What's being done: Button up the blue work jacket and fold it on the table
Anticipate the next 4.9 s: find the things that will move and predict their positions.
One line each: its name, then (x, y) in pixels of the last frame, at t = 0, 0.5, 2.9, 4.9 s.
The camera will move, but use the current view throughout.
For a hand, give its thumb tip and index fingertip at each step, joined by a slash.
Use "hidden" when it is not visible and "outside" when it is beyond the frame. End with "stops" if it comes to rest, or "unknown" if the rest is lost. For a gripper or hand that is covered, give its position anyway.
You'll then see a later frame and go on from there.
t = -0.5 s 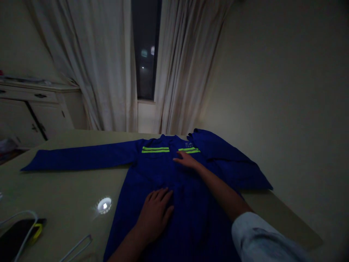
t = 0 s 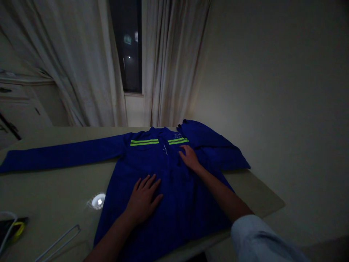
blue work jacket with neon stripes: (165, 180) (165, 180) (167, 182) (174, 183)
left hand: (160, 194)/(161, 179) (159, 194)/(160, 180) (144, 197)/(143, 188) unknown
right hand: (180, 154)/(178, 148) (185, 184)/(186, 180) (166, 149)/(166, 145) (182, 156)/(185, 148)

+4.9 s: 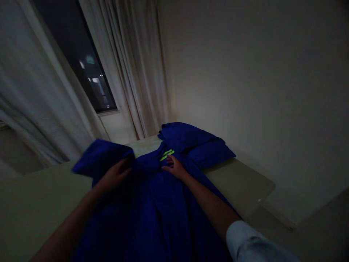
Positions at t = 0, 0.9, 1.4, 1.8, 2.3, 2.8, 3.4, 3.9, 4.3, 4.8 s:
right hand: (163, 168)/(165, 157) (157, 174)/(154, 160) (161, 165)/(162, 165) (170, 158)/(169, 156) (178, 150)/(182, 144) (185, 133)/(188, 130) (162, 155)/(159, 151) (172, 162)/(172, 161) (172, 160)/(170, 154) (170, 143)/(170, 142)

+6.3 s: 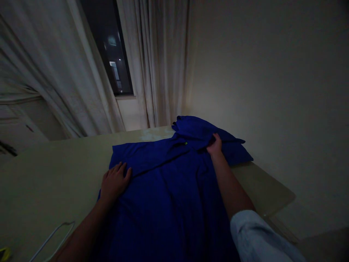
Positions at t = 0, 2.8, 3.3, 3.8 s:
blue work jacket with neon stripes: hidden (154, 231) (159, 245) (149, 192)

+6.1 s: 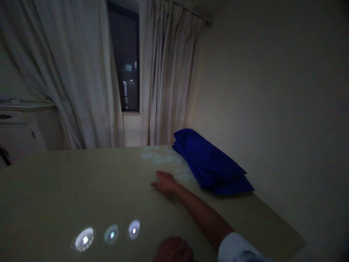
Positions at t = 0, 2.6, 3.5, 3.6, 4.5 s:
blue work jacket with neon stripes: (210, 156) (179, 189) (145, 181) (144, 185) (94, 168)
folded blue work trousers: (224, 186) (161, 227) (171, 216) (166, 227) (52, 211)
left hand: outside (220, 239)/(226, 224) (94, 194)/(96, 190) (97, 192)/(100, 187) (153, 175)/(156, 170)
right hand: (153, 185)/(155, 175) (220, 193)/(217, 184) (224, 196)/(219, 192) (222, 196)/(218, 193) (221, 196)/(219, 196)

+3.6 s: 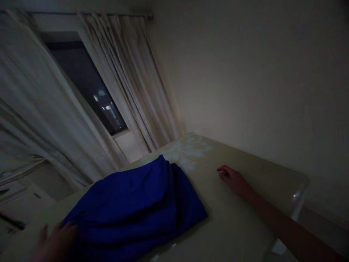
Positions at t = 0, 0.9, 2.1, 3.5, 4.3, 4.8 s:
blue work jacket with neon stripes: (125, 200) (89, 203) (50, 218) outside (166, 217) (176, 222)
folded blue work trousers: (169, 229) (77, 221) stops
left hand: (83, 227)/(91, 220) (152, 182)/(155, 176) (88, 176)/(99, 179) outside (99, 182)/(97, 181) (127, 213)/(130, 207)
right hand: (220, 173)/(217, 171) (219, 174)/(220, 174) (214, 176)/(216, 167) (258, 214)/(245, 203) (183, 144)/(186, 139) (171, 189)/(173, 180)

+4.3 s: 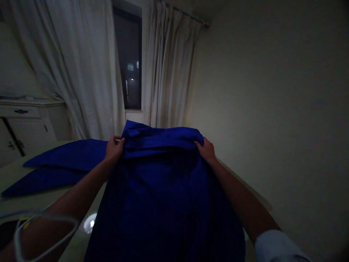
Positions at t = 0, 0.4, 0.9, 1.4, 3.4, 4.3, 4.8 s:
blue work jacket with neon stripes: (164, 186) (164, 195) (168, 190) (166, 196) (162, 195) (167, 191) (164, 195)
left hand: (125, 140)/(122, 139) (132, 172)/(134, 170) (130, 178)/(137, 176) (133, 175)/(135, 175) (149, 160)/(149, 160) (165, 150)/(167, 143) (160, 163)/(159, 157)
right hand: (195, 143)/(198, 140) (169, 172)/(172, 166) (141, 168)/(142, 164) (209, 150)/(208, 151) (202, 166)/(205, 165) stops

